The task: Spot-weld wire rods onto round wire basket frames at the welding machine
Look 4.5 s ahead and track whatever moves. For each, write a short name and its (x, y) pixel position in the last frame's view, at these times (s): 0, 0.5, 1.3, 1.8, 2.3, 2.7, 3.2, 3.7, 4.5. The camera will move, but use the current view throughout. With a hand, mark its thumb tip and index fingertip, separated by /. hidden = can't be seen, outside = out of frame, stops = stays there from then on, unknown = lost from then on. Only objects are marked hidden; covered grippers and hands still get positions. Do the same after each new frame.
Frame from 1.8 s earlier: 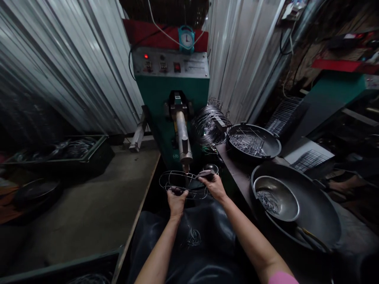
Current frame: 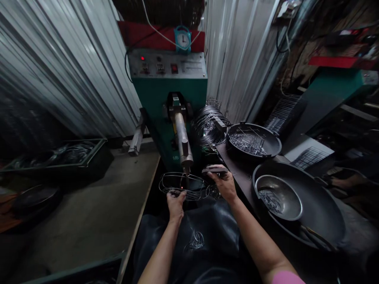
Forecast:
round wire basket frame: (183, 185) (180, 189) (184, 198) (191, 219) (195, 218) (191, 217) (191, 207) (189, 190) (188, 188)
small dark gray rag: (215, 169) (206, 179) (206, 190) (209, 212) (212, 213) (210, 212) (206, 198) (200, 179) (224, 177)
left hand: (184, 191)/(175, 192) (180, 194)/(175, 195) (183, 202)/(181, 203) (188, 239)/(188, 219) (189, 229)/(194, 217) (186, 226)/(192, 215) (185, 214)/(189, 204) (179, 191)/(184, 181) (176, 183)/(183, 173)
right hand: (208, 175)/(209, 170) (199, 183)/(199, 180) (200, 195)/(199, 189) (203, 218)/(201, 211) (206, 218)/(203, 212) (204, 217)/(202, 211) (202, 204)/(200, 199) (196, 182)/(194, 179) (223, 175)/(220, 173)

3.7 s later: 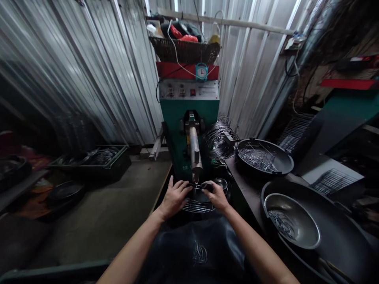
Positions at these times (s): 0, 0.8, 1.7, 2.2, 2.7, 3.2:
small dark gray rag: (207, 187) (230, 188) hidden hidden hidden hidden
left hand: (187, 197)/(192, 188) (185, 189)/(191, 181) unknown
right hand: (203, 190)/(202, 186) (229, 186)/(227, 183) outside (253, 247)/(251, 244) (257, 282)/(256, 272) outside

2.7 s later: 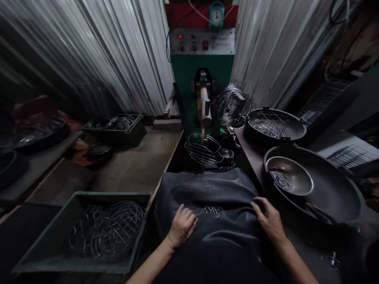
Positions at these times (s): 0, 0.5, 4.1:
left hand: (195, 216)/(196, 215) (185, 212)/(184, 202) unknown
right hand: (251, 204)/(251, 201) (234, 226)/(233, 226) unknown

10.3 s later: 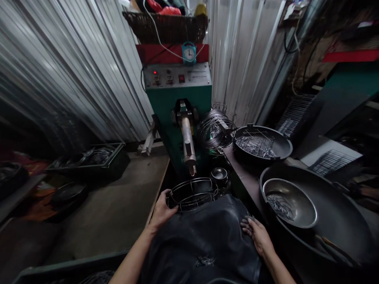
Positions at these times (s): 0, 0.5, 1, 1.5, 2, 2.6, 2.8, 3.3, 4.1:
round wire basket frame: (192, 195) (186, 186) (189, 189) (188, 184) (186, 175) (183, 173) (182, 174) stops
left hand: (177, 205)/(171, 191) (175, 198)/(165, 191) (173, 201)/(165, 194) (169, 185)/(166, 189) (168, 173)/(163, 179) (167, 171)/(161, 177) stops
right hand: (246, 219)/(246, 218) (245, 218)/(246, 217) (245, 218)/(245, 217) (239, 213)/(240, 212) (219, 181)/(217, 179) (199, 184)/(197, 185) (198, 184)/(195, 185) (196, 183)/(194, 184) (196, 179)/(194, 181)

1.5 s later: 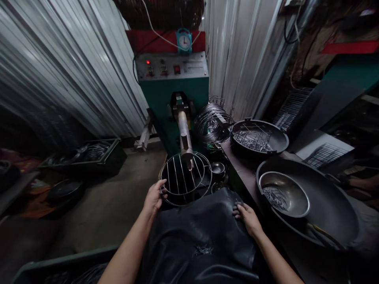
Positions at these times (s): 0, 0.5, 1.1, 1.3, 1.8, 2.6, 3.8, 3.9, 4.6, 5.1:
round wire basket frame: (186, 178) (183, 170) (181, 167) stops
left hand: (166, 180)/(163, 183) (165, 168)/(160, 173) (164, 166)/(158, 172) (164, 166)/(157, 172) (162, 166)/(156, 172) (163, 165)/(157, 171) (164, 168)/(157, 174) (164, 169)/(157, 175) (167, 169)/(162, 173) (166, 169)/(161, 173)
right hand: (236, 204)/(237, 204) (217, 174)/(214, 173) (197, 178)/(194, 179) (196, 178)/(193, 178) (193, 177)/(192, 178) (193, 173)/(191, 175) (228, 206)/(227, 204) (228, 207)/(228, 207) (195, 180)/(193, 180) (194, 177)/(193, 177)

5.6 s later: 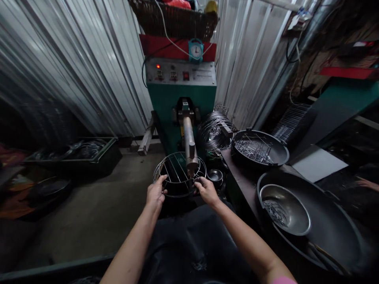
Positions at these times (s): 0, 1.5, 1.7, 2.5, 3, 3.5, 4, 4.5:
round wire basket frame: (180, 175) (178, 180) (178, 179) (178, 183) (177, 180) (182, 175) (182, 173) (182, 172)
left hand: (167, 175)/(163, 181) (149, 178)/(151, 182) (155, 176)/(156, 180) (163, 183)/(155, 189) (164, 185)/(157, 190) (169, 177)/(162, 182) (170, 172)/(163, 177) (170, 173)/(162, 179)
right hand: (195, 182)/(194, 184) (228, 224)/(231, 224) (230, 222)/(232, 226) (208, 191)/(206, 190) (195, 193)/(192, 194) (196, 188)/(194, 188) (196, 183)/(194, 183) (211, 186)/(208, 184)

